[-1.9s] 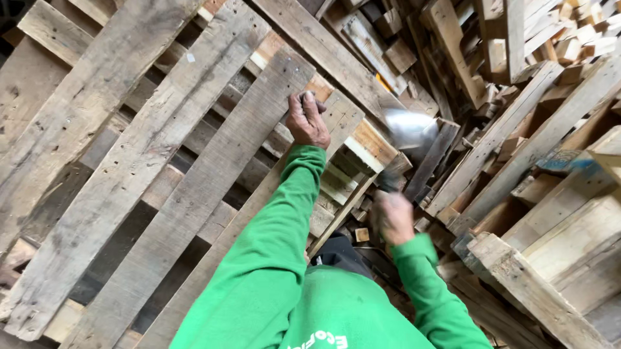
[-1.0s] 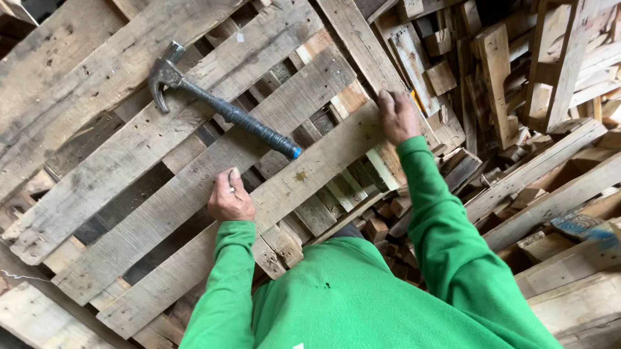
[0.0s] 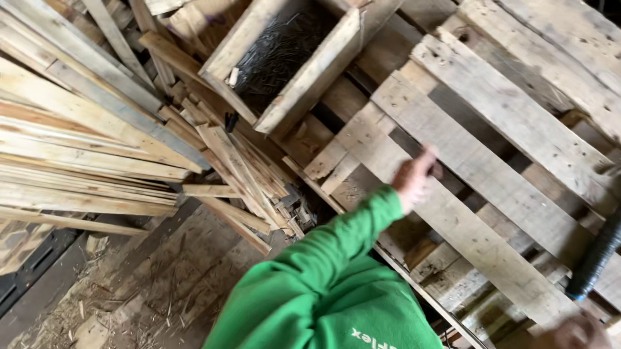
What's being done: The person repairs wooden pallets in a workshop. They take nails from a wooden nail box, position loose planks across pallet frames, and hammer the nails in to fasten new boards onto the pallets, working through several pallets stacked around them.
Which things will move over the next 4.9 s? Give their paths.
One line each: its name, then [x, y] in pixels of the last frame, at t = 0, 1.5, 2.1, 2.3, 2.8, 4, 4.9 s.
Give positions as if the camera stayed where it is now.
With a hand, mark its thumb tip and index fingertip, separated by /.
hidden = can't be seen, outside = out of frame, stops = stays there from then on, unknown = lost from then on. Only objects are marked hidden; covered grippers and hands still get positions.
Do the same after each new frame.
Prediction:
weathered grey plank with brown stain: [456, 223] [515, 234] [511, 197] [524, 222] [497, 176] stops
left hand: [430, 145]/[431, 172] outside/[414, 346] [365, 266]/[361, 254] [336, 268]/[333, 254] [294, 251]/[296, 243] [248, 212]/[246, 210] [37, 189]/[20, 184]
right hand: [555, 287]/[564, 280] [384, 158]/[393, 144] [390, 159]/[392, 147] [389, 164]/[390, 157] [311, 167]/[311, 164] [313, 148]/[327, 148] [183, 221]/[191, 227]

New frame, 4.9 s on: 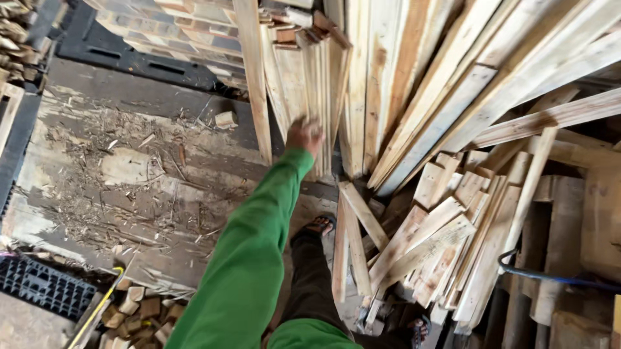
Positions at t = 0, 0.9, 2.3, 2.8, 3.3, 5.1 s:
left hand: [326, 132]/[320, 112] [344, 111]/[362, 89] outside outside outside outside
right hand: [396, 309]/[390, 314] [399, 328]/[391, 326] outside outside outside outside

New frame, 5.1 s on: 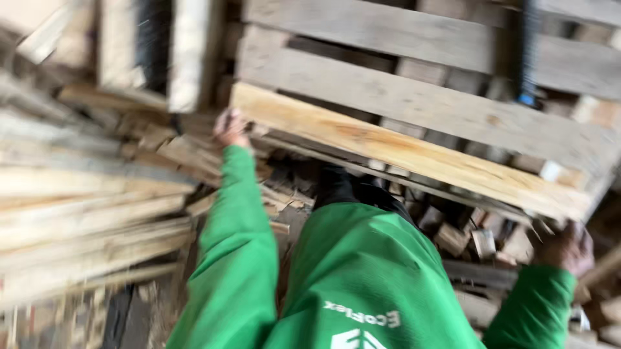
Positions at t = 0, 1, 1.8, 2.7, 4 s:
pale yellow plank: [403, 150] [382, 163] [398, 177] [259, 109] [177, 84]
left hand: [234, 95]/[230, 91] [223, 118]/[222, 113] [218, 121]/[218, 112] [159, 64]/[151, 59] [104, 4]/[110, 5]
right hand: [575, 216]/[575, 210] [562, 220]/[573, 215] [563, 233]/[561, 228] [255, 103]/[248, 98] [118, 23]/[122, 17]

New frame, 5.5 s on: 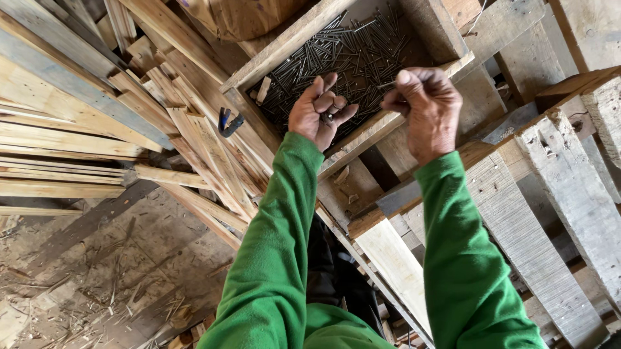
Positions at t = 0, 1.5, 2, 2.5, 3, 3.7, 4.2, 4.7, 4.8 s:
claw hammer: [587, 340] [587, 340] [595, 314] outside outside outside outside outside outside
pale yellow plank: [406, 286] [406, 286] outside outside outside stops
handful of steel nails: [328, 114] [482, 302] [461, 342] outside outside outside outside outside outside
left hand: [321, 69]/[335, 72] [483, 291]/[477, 291] outside outside outside outside outside outside outside
right hand: [407, 63]/[408, 69] [483, 309]/[497, 309] [564, 325]/[587, 339] outside outside outside outside outside outside

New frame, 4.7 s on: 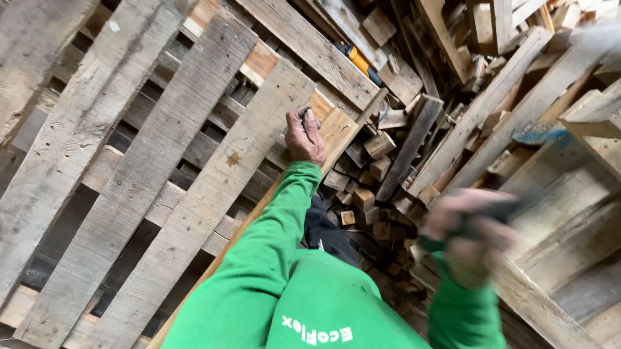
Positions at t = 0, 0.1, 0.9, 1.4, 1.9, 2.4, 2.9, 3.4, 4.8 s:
claw hammer: [543, 184] [568, 252] [385, 158] [364, 175] [365, 172] [371, 157] [373, 156] [369, 156] [369, 183]
handful of steel nails: [304, 115] [303, 114] hidden hidden [313, 117] [317, 118] [303, 108] hidden [312, 133]
left hand: [310, 108]/[309, 104] [311, 111]/[310, 106] [304, 102]/[305, 107] [308, 97]/[307, 103] [332, 106]/[329, 101] [337, 120]/[337, 106] [307, 103]/[307, 95] [309, 102]/[309, 91] [328, 130]/[323, 120]
right hand: [498, 238]/[456, 219] [591, 292]/[544, 246] [382, 187]/[374, 197] [360, 189]/[356, 198] [360, 197]/[358, 201] [373, 192]/[372, 199] [367, 180]/[367, 191] [368, 182]/[362, 192] [358, 205]/[355, 212]

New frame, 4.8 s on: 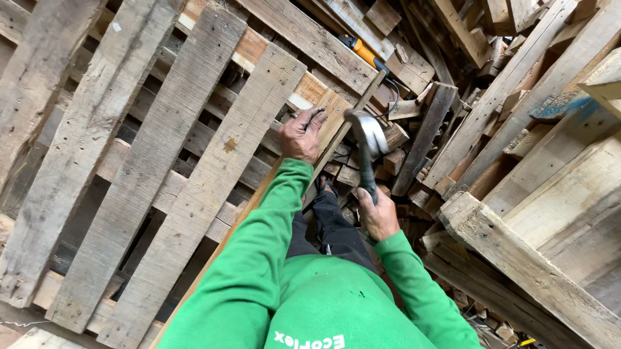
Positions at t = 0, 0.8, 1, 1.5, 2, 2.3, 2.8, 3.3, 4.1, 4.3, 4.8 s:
claw hammer: [367, 165] [564, 197] [393, 145] [384, 151] [426, 149] [408, 124] [262, 163] [206, 222] [197, 256] [179, 272] [172, 275]
handful of steel nails: [309, 119] [290, 110] [285, 108] [286, 110] [286, 101] [255, 149] [205, 226] [175, 318] [165, 337] outside outside
left hand: [325, 115]/[319, 105] [297, 108]/[290, 90] [287, 108]/[283, 98] [286, 110]/[289, 104] [288, 101]/[286, 89] [261, 101]/[266, 94] [192, 229]/[187, 222] [163, 321]/[166, 318] outside/[149, 335] outside outside
right hand: [361, 191]/[360, 199] [514, 232]/[472, 205] [369, 165]/[369, 178] [363, 163]/[364, 181] [372, 154]/[373, 172] [403, 181]/[400, 194] [294, 197]/[306, 204] [236, 235]/[257, 230] [218, 257]/[238, 242] [202, 269]/[225, 252] [193, 273]/[216, 255]

